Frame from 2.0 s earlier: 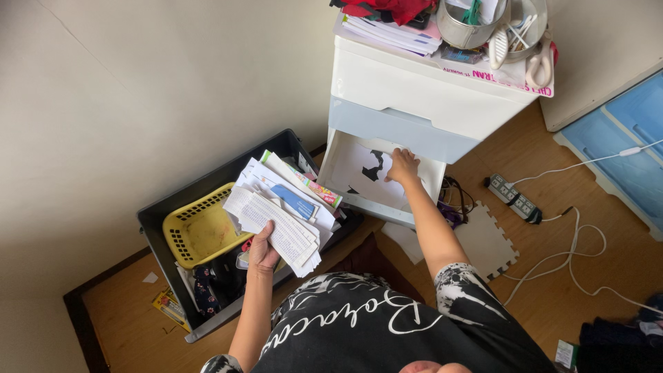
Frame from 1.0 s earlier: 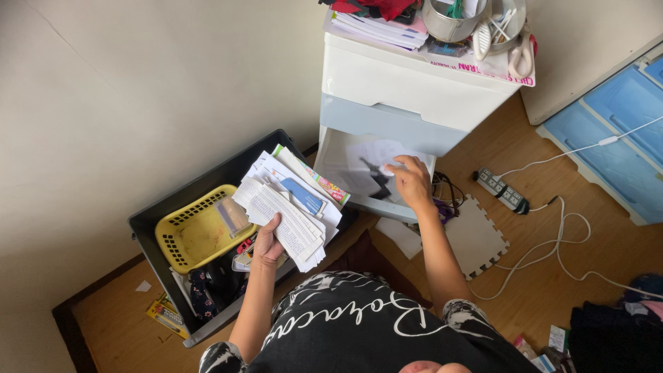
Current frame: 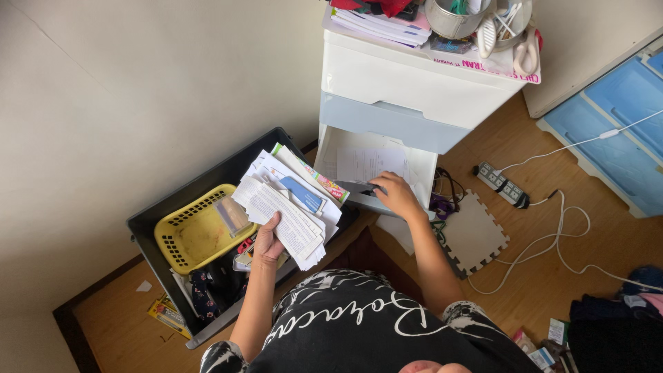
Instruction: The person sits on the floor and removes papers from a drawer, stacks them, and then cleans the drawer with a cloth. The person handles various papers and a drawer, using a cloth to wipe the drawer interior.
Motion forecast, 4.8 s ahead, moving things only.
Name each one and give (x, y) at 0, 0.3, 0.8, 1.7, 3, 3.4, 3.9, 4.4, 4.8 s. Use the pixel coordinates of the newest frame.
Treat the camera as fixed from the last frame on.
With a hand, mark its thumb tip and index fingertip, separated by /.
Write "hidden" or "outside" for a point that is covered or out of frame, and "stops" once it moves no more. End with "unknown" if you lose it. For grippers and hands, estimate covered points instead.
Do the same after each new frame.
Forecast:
stack of papers: (290, 205) (288, 205) (289, 205) (279, 208) (285, 206) (297, 201) (292, 206) (302, 198) (295, 196)
white folded paper sheets: (355, 186) (362, 184) (366, 174) (353, 170) (359, 160) (356, 158) (325, 187) (328, 174) (396, 136)
left hand: (278, 215)/(282, 204) (277, 216)/(279, 204) (278, 216)/(281, 205) (268, 220)/(272, 210) (272, 217)/(276, 207) (286, 208)/(289, 198) (295, 208)/(298, 196) (293, 208)/(297, 197) (284, 207)/(288, 196)
right hand: (375, 190)/(371, 182) (384, 179)/(384, 173) (403, 185)/(397, 181) (374, 186)/(375, 156) (384, 158)/(389, 153) (384, 157)/(386, 142) (325, 214)/(333, 177) (355, 193)/(350, 184) (411, 160)/(427, 134)

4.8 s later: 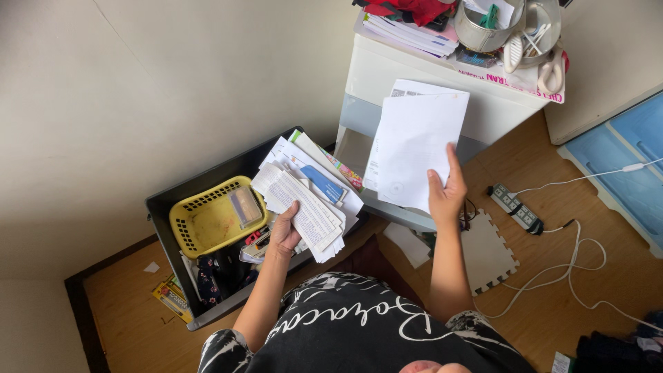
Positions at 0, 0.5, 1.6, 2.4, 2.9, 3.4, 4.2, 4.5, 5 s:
stack of papers: (308, 195) (308, 194) (316, 199) (318, 201) (291, 201) (276, 204) stops
white folded paper sheets: (417, 145) (390, 163) (353, 164) hidden hidden hidden hidden hidden hidden
printed paper receipt: (387, 171) (387, 171) (387, 171) (387, 171) (387, 171) (387, 171) (371, 155) (366, 161) (392, 136)
left hand: (296, 204)/(301, 194) (292, 203)/(301, 195) (308, 210)/(311, 197) (311, 211)/(315, 200) (280, 213)/(284, 202) (266, 217)/(270, 206) stops
right hand: (430, 170)/(449, 146) (415, 181)/(415, 161) (378, 184)/(388, 156) (359, 193)/(347, 164) (394, 181)/(393, 170) (377, 192)/(385, 161) (361, 200)/(364, 171) (358, 199)/(356, 175) (373, 166)/(378, 160)

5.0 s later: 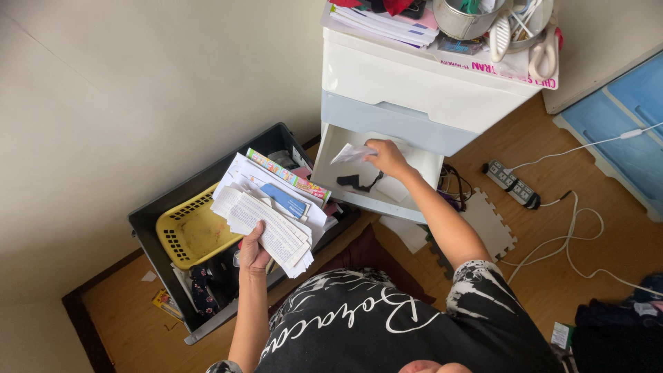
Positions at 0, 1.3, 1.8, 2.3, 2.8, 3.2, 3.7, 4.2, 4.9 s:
stack of papers: (270, 210) (272, 211) (272, 211) (274, 210) (281, 207) (285, 198) (293, 191) (290, 192) (298, 190)
printed paper receipt: (352, 154) (394, 183) (394, 184) (386, 182) (378, 172) (346, 176) (306, 199) (288, 209) hidden
small white paper slip: (393, 188) (419, 162) (415, 160) (391, 188) (387, 171) (392, 189) (378, 212) (357, 217) (347, 235)
left hand: (261, 224)/(264, 212) (263, 225)/(265, 213) (262, 225)/(265, 213) (264, 223)/(266, 211) (269, 219)/(273, 209) (275, 209)/(277, 200) (283, 200)/(289, 192) (285, 204)/(292, 194) (295, 201)/(299, 188)
right hand: (364, 159)/(369, 152) (400, 176)/(389, 176) (399, 174)/(381, 172) (398, 176)/(397, 178) (359, 190)/(353, 191) (373, 166)/(361, 156) (356, 178)/(348, 136) (340, 186)/(326, 166) (328, 200)/(314, 178)

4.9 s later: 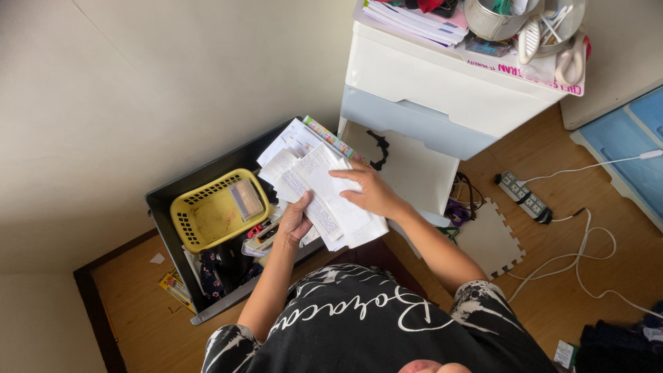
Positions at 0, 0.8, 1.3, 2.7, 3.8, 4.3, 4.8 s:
stack of papers: (313, 183) (304, 188) (279, 196) (346, 195) (383, 203) (413, 231) (474, 245)
printed paper receipt: (334, 186) (288, 194) (258, 197) (332, 185) (372, 195) (407, 219) (456, 237)
left hand: (308, 194)/(312, 182) (296, 199)/(300, 188) (271, 206)/(275, 197) (341, 191)/(327, 174) (377, 198)/(365, 174) (411, 225)/(390, 186) (443, 249)/(434, 207)
right hand: (343, 195)/(330, 172) (348, 179)/(337, 169) (373, 197)/(371, 197) (369, 218)/(374, 190) (389, 227)/(401, 199) (402, 247)/(415, 230) (446, 257)/(457, 243)

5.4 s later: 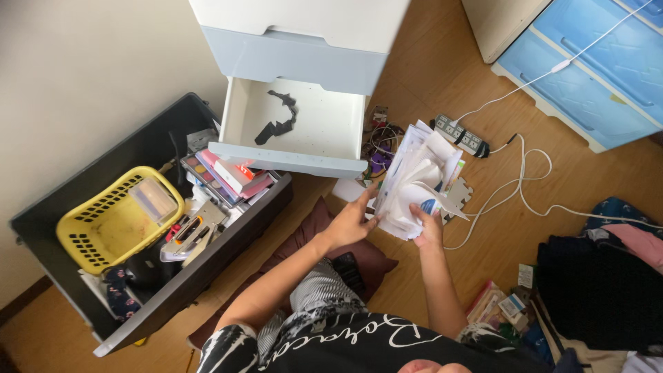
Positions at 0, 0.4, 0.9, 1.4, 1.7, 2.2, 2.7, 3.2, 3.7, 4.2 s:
stack of papers: (420, 180) (396, 190) (380, 187) (370, 194) (367, 197) (349, 212) stops
white plastic drawer with blue front: (293, 125) (293, 125) (293, 125) (293, 125) (293, 125) (293, 125) (293, 125) (293, 160) (292, 163) (233, 168)
black fabric scrap: (281, 119) (281, 119) (281, 119) (281, 119) (281, 119) (281, 119) (281, 119) (281, 119) (279, 162) (229, 171)
left hand: (378, 219)/(374, 182) (366, 227)/(359, 200) (345, 235)/(346, 218) (341, 234)/(343, 222) (340, 225)/(343, 212) (313, 204)/(317, 194) (232, 165)/(225, 153) (223, 158)/(221, 154) (217, 155)/(216, 153) (155, 186)/(149, 182)
right hand: (411, 208)/(417, 193) (392, 204)/(400, 194) (374, 190)/(382, 185) (377, 185)/(385, 187) (386, 176)/(389, 178) (409, 155)/(405, 153) (366, 147)/(374, 156) (354, 148)/(361, 158) (358, 167)/(360, 172) (308, 162)/(313, 166)

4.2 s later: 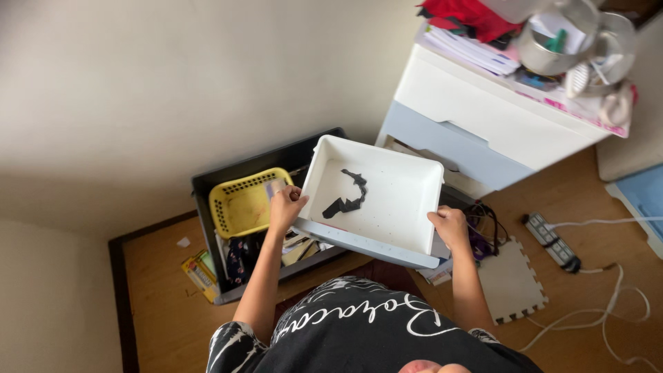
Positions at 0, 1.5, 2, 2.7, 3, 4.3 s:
white plastic drawer with blue front: (371, 201) (35, 311) (32, 314) (171, 216) (217, 191) (251, 179)
black fabric scrap: (350, 197) (55, 323) (57, 328) (200, 230) (240, 212) (264, 202)
clear plastic container: (513, 8) (513, 8) (513, 8) (513, 8) outside (583, 5)
left hand: (306, 196)/(300, 191) (94, 359)/(70, 368) (98, 361)/(70, 370) (168, 280)/(147, 269) (196, 252)/(178, 231) (219, 235)/(204, 209)
right hand: (430, 214)/(430, 217) (281, 216)/(282, 205) (285, 186)/(283, 176) (461, 22)/outside outside (582, 36)/outside

